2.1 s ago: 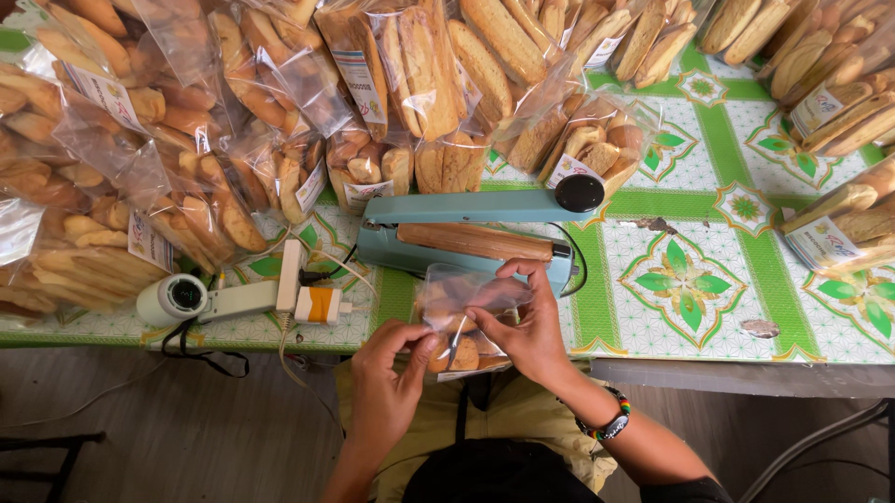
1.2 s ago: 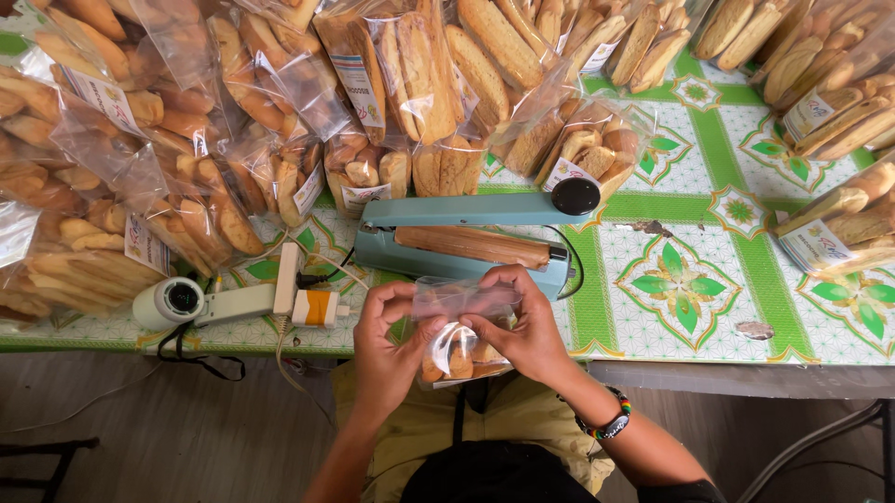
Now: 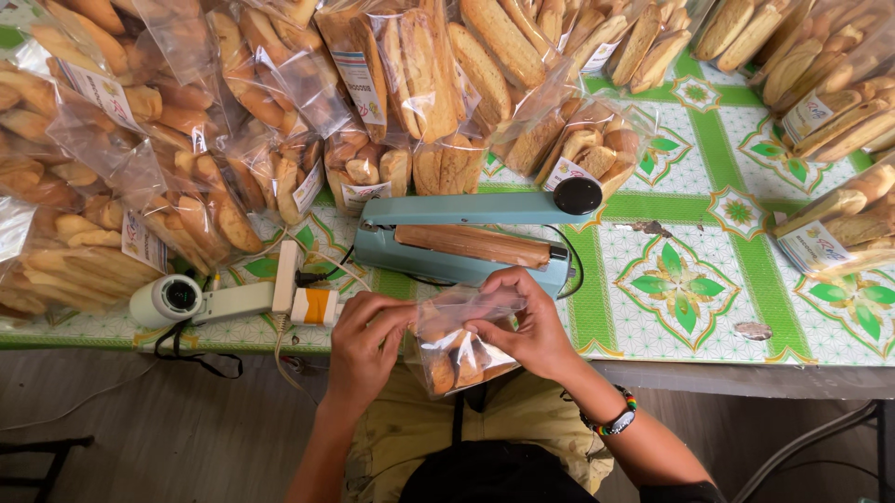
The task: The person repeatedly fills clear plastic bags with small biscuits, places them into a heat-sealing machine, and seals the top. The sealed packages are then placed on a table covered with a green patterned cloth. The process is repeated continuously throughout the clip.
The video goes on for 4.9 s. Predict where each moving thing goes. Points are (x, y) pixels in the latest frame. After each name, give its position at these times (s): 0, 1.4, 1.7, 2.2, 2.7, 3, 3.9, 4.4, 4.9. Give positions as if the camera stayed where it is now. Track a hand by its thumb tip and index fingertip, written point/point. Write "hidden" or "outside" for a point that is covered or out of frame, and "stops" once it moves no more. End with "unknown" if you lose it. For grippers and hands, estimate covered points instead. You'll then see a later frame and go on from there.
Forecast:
clear bag of biscuits: (466, 344) (497, 380) (511, 342) (506, 299) (507, 297) (493, 298) (485, 289) stops
left hand: (409, 320)/(411, 312) (421, 334)/(464, 299) (457, 324)/(500, 324) (463, 288)/(498, 281) (464, 286)/(498, 278) (447, 287)/(485, 282) (441, 274)/(475, 265) stops
right hand: (470, 326)/(487, 292) (504, 301)/(498, 295) (526, 274)/(522, 268) (515, 242)/(519, 236) (525, 219)/(522, 222) (556, 152)/(535, 154) (480, 208)/(479, 207) stops

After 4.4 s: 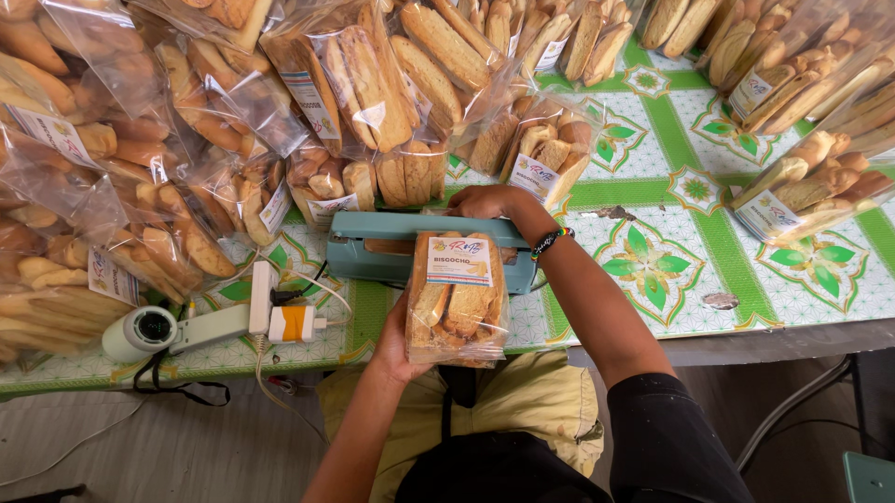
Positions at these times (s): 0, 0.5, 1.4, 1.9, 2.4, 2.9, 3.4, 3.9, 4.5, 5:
clear bag of biscuits: (457, 295) (456, 295) (456, 294) (455, 296) (458, 301) (455, 340) (443, 329) (440, 325) (459, 328) (460, 337)
left hand: (412, 285)/(444, 274) (410, 285)/(444, 275) (411, 285)/(443, 274) (411, 284)/(444, 274) (416, 295)/(448, 276) (413, 343)/(420, 284) (423, 313)/(417, 310) (431, 314)/(399, 265) (475, 330)/(408, 256) (474, 339)/(417, 262)
right hand: (449, 221)/(453, 214) (446, 219)/(452, 218) (443, 215)/(449, 215) (443, 214)/(450, 212) (433, 180)/(434, 171) (465, 272)/(458, 263) (451, 311)/(450, 298) (473, 291)/(475, 280) (461, 310)/(464, 302) (459, 318)/(462, 311)

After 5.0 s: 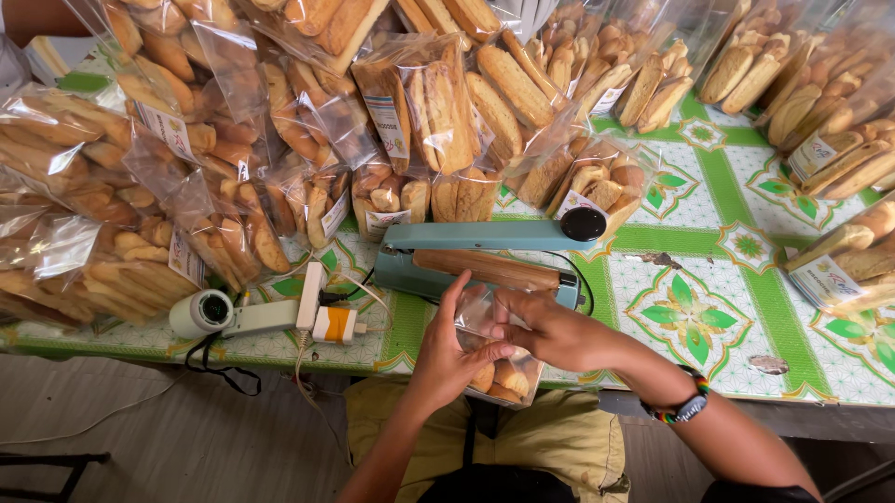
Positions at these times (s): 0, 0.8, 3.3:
clear bag of biscuits: (499, 349) (235, 355) hidden
clear bag of biscuits: (846, 261) hidden (756, 315)
left hand: (512, 353)/(465, 274) (144, 374)/(151, 344) unknown
right hand: (500, 331)/(504, 325) (521, 300)/(516, 281) (879, 267)/(893, 287)

